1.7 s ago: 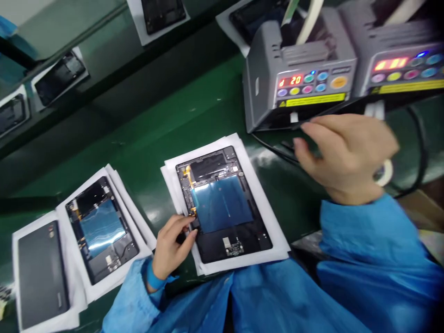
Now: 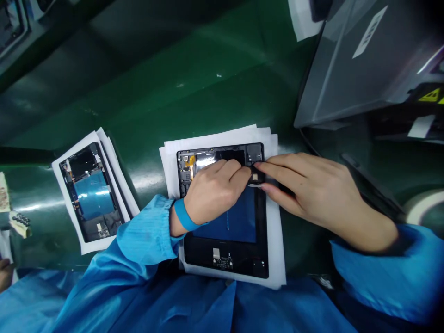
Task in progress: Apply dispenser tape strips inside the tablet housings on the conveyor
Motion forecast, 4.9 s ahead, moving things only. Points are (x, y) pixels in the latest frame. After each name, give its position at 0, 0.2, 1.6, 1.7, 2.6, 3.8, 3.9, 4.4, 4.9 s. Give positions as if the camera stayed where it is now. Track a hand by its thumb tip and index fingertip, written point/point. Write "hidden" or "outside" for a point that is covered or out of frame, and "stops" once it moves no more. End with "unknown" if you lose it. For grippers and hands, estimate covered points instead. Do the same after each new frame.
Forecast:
short white tape strip: (255, 185) (254, 186) (253, 168) (254, 167) (253, 166) stops
white tape strip: outside outside outside outside outside outside outside outside (295, 222)
left hand: (247, 176)/(245, 176) (248, 176)/(244, 178) (246, 186)/(245, 178) (245, 186)/(245, 178) (246, 186)/(245, 179) (246, 181)/(247, 168) (246, 176)/(251, 163) (247, 175)/(251, 162) (211, 203)/(210, 185)
right hand: (262, 183)/(259, 167) (262, 184)/(257, 167) (264, 172)/(260, 161) (264, 172)/(260, 162) (262, 171)/(259, 165) (441, 192)/outside unknown

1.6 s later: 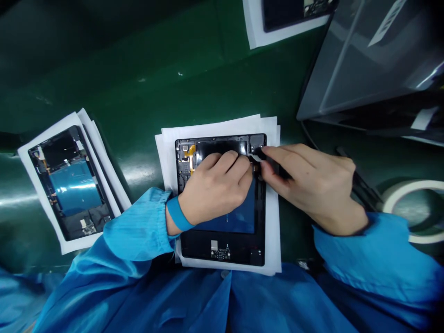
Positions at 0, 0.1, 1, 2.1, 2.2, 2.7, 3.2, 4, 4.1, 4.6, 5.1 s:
black tablet housing on white paper: (221, 201) (221, 201) (221, 201) (221, 201) (221, 201) (221, 201) (221, 201) (198, 207) (199, 207) (199, 207) (203, 219)
white tape strip: outside outside outside outside outside outside (300, 211) (181, 154) (182, 154) (181, 155) (179, 160)
left hand: (249, 176)/(247, 169) (248, 176)/(247, 169) (249, 177)/(246, 170) (248, 172)/(250, 159) (248, 167)/(254, 153) (249, 165)/(255, 153) (211, 194)/(210, 177) (188, 199)/(193, 177) (189, 199)/(193, 177) (188, 200)/(192, 178) (189, 202)/(191, 181)
right hand: (267, 162)/(264, 151) (267, 163)/(263, 152) (264, 162)/(262, 155) (425, 180)/outside outside outside (293, 218)/(285, 213) (192, 159)/(186, 153) (192, 160)/(187, 153) (191, 162)/(186, 156) (191, 172)/(183, 161)

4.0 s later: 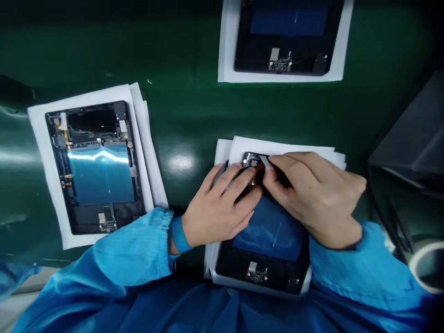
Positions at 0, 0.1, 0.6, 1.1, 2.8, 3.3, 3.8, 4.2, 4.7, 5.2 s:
black tablet housing on white paper: (267, 224) (267, 224) (266, 224) (263, 235) (110, 179) (117, 175) (95, 163) stops
black tablet housing on white paper: (288, 23) (288, 23) (288, 23) (288, 23) (198, 45) (232, 134) (261, 206) (261, 204) (259, 213) (259, 213)
short white tape strip: hidden hidden hidden hidden (126, 133) (135, 132) (121, 115) stops
white tape strip: (266, 162) (265, 162) (261, 162) (253, 166) (67, 134) (76, 129) (58, 108) stops
short white tape strip: outside outside outside outside outside outside outside outside (356, 210) (338, 185)
left hand: (250, 211)/(260, 188) (251, 211)/(261, 188) (249, 211)/(260, 189) (249, 214)/(255, 192) (76, 171)/(63, 148) (92, 184)/(63, 142) (170, 266)/(167, 231) (253, 266)/(257, 261) (269, 290)/(261, 283) (297, 203)/(285, 200)
right hand: (273, 169)/(271, 161) (272, 171)/(270, 162) (268, 172)/(266, 164) (263, 182)/(255, 168) (221, 105)/(228, 89) unknown

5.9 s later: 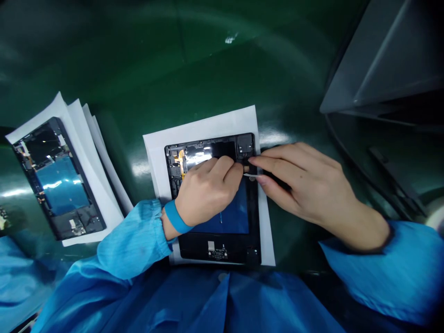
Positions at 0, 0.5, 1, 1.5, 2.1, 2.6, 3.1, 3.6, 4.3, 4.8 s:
short white tape strip: (253, 176) (247, 178) (241, 183) (240, 182) (241, 183) (240, 183) (238, 186) (238, 184) stops
right hand: (259, 177)/(250, 163) (254, 179)/(247, 161) (250, 181)/(246, 163) (249, 180)/(243, 159) (250, 184)/(246, 164) (249, 184)/(246, 165) (249, 185)/(245, 168) (248, 182)/(245, 166) stops

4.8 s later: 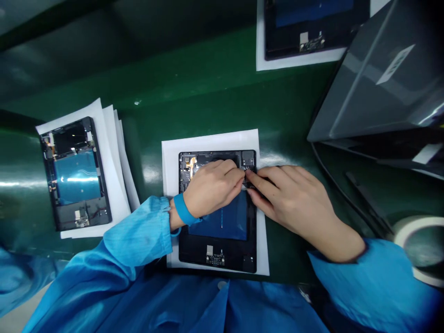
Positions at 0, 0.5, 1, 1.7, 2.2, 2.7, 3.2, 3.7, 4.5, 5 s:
short white tape strip: (245, 187) (244, 188) (246, 188) (253, 170) (250, 170) stops
right hand: (250, 188)/(249, 174) (250, 189)/(248, 175) (250, 189)/(249, 175) (260, 176)/(257, 167) (258, 176)/(253, 170) (253, 178)/(251, 174) (250, 182)/(249, 174) (256, 180)/(250, 169) (252, 188)/(249, 177) (251, 188)/(247, 178)

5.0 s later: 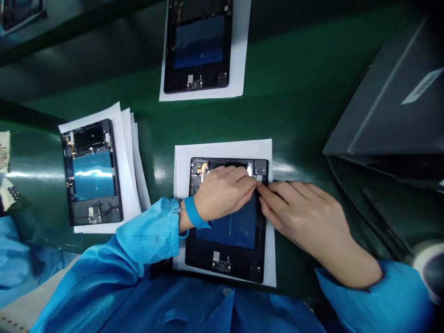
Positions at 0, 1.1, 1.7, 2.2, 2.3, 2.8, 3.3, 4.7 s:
left hand: (255, 187)/(250, 187) (253, 189)/(249, 188) (254, 188)/(249, 187) (254, 188)/(250, 187) (254, 188)/(250, 187) (254, 188)/(250, 186) (255, 184)/(250, 184) (212, 206)/(210, 193)
right hand: (263, 196)/(259, 186) (262, 201)/(258, 189) (261, 198)/(259, 186) (260, 200)/(258, 183) (260, 201)/(258, 184) (259, 199)/(259, 184) (261, 200)/(259, 183) (338, 239)/(341, 227)

